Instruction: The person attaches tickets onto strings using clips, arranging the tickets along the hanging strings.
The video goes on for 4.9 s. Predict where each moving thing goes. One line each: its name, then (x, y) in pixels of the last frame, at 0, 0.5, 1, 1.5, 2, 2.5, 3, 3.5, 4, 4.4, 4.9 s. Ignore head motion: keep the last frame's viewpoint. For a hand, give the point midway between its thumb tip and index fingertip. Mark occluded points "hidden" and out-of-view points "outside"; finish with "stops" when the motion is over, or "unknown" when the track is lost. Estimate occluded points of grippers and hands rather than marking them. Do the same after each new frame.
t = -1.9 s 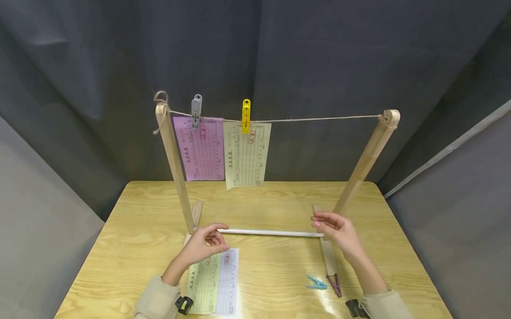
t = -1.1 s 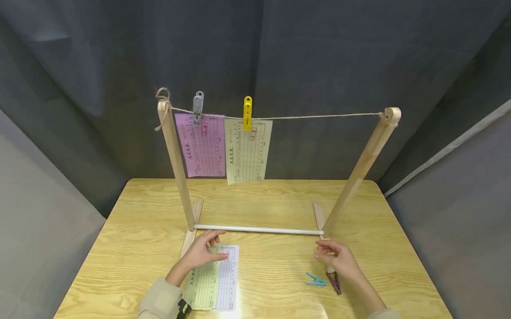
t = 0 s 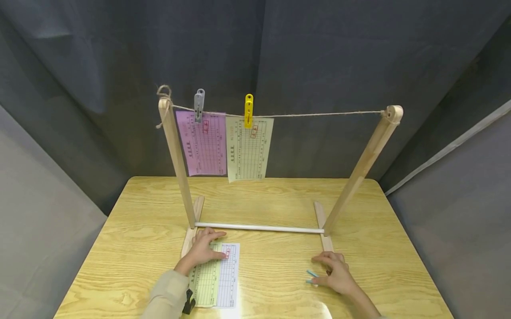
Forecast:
white paper ticket: (228, 275) (228, 275) (228, 275) (228, 275) (229, 274) (231, 269) (238, 260) (238, 249) (237, 235) (241, 236) (245, 233)
blue clip: (314, 278) (314, 278) (316, 277) (316, 276) (317, 273) (316, 272) (317, 268) (315, 266) (314, 260) (316, 251) (319, 238)
left hand: (235, 242) (235, 243) (236, 243) (235, 246) (235, 247) (236, 240) (238, 232) (238, 226) (241, 218) (244, 219) (251, 212)
right hand: (317, 266) (316, 269) (316, 272) (316, 274) (315, 271) (315, 268) (316, 265) (316, 264) (318, 256) (319, 248) (323, 236)

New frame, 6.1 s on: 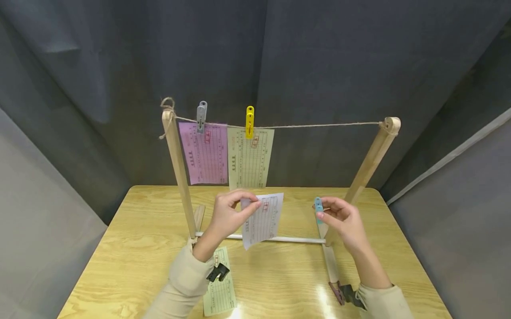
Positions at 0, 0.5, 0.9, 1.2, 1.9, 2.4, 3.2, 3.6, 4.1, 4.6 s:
white paper ticket: (262, 219) (272, 217) (277, 209) (278, 196) (290, 188) (290, 180) (291, 170) (291, 168) stops
blue clip: (319, 210) (320, 200) (321, 190) (323, 181) (326, 143) (322, 124) (308, 116) (304, 116) (302, 120) (299, 123)
left hand: (266, 202) (270, 189) (273, 189) (276, 178) (285, 164) (287, 154) (289, 145) (289, 144) (288, 141) (290, 139)
right hand: (323, 207) (324, 194) (324, 183) (326, 174) (331, 138) (327, 123) (316, 114) (312, 112) (309, 116) (305, 121)

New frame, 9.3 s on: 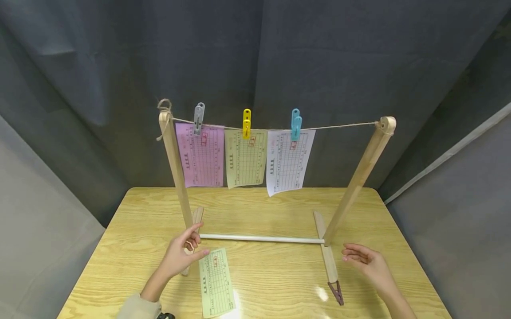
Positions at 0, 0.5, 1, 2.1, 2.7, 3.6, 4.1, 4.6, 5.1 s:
light green paper ticket: (216, 283) (216, 283) (216, 283) (217, 283) (221, 286) (227, 282) (228, 279) (229, 270) (228, 272)
dark purple clip: (336, 292) (336, 292) (336, 292) (336, 290) (338, 286) (338, 281) (339, 280) (341, 276) (343, 266)
left hand: (215, 235) (218, 244) (219, 247) (214, 253) (212, 260) (218, 255) (222, 251) (226, 246) (227, 245)
right hand: (349, 247) (345, 264) (344, 278) (336, 286) (340, 282) (342, 269) (342, 265) (344, 261) (344, 251)

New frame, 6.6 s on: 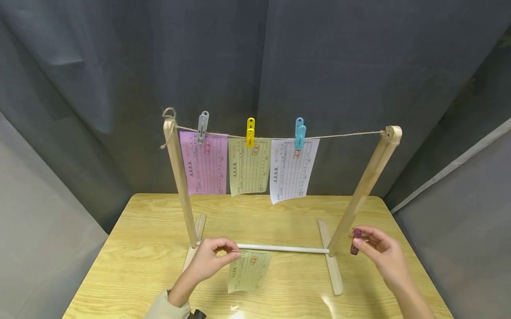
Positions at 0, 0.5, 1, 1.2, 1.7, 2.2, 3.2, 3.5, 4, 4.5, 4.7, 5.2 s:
light green paper ticket: (248, 271) (261, 263) (271, 251) (277, 245) (292, 231) (307, 217) (329, 191) (336, 187) (344, 179) (344, 169) stops
dark purple clip: (355, 242) (357, 227) (360, 215) (362, 208) (365, 193) (376, 174) (384, 129) (378, 118) (369, 115) (363, 119) (364, 121) (361, 130)
left hand: (248, 251) (257, 245) (266, 234) (271, 227) (283, 211) (300, 195) (322, 164) (328, 160) (331, 154) (329, 150) stops
right hand: (358, 233) (360, 221) (363, 209) (366, 203) (370, 187) (381, 169) (391, 124) (388, 110) (377, 107) (372, 108) (373, 109) (365, 118)

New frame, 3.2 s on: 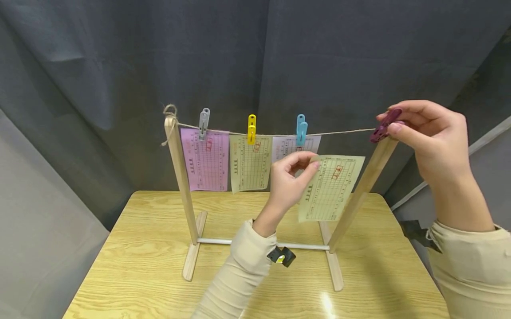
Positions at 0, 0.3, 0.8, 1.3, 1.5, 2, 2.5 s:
light green paper ticket: (330, 188) (337, 184) (346, 176) (346, 166) stops
dark purple clip: (386, 126) (380, 114) (370, 112) (364, 116) (366, 118) (362, 127) (359, 129)
left hand: (323, 161) (329, 158) (333, 151) (330, 147) stops
right hand: (393, 120) (390, 107) (379, 103) (373, 105) (374, 106) (367, 115) (365, 120)

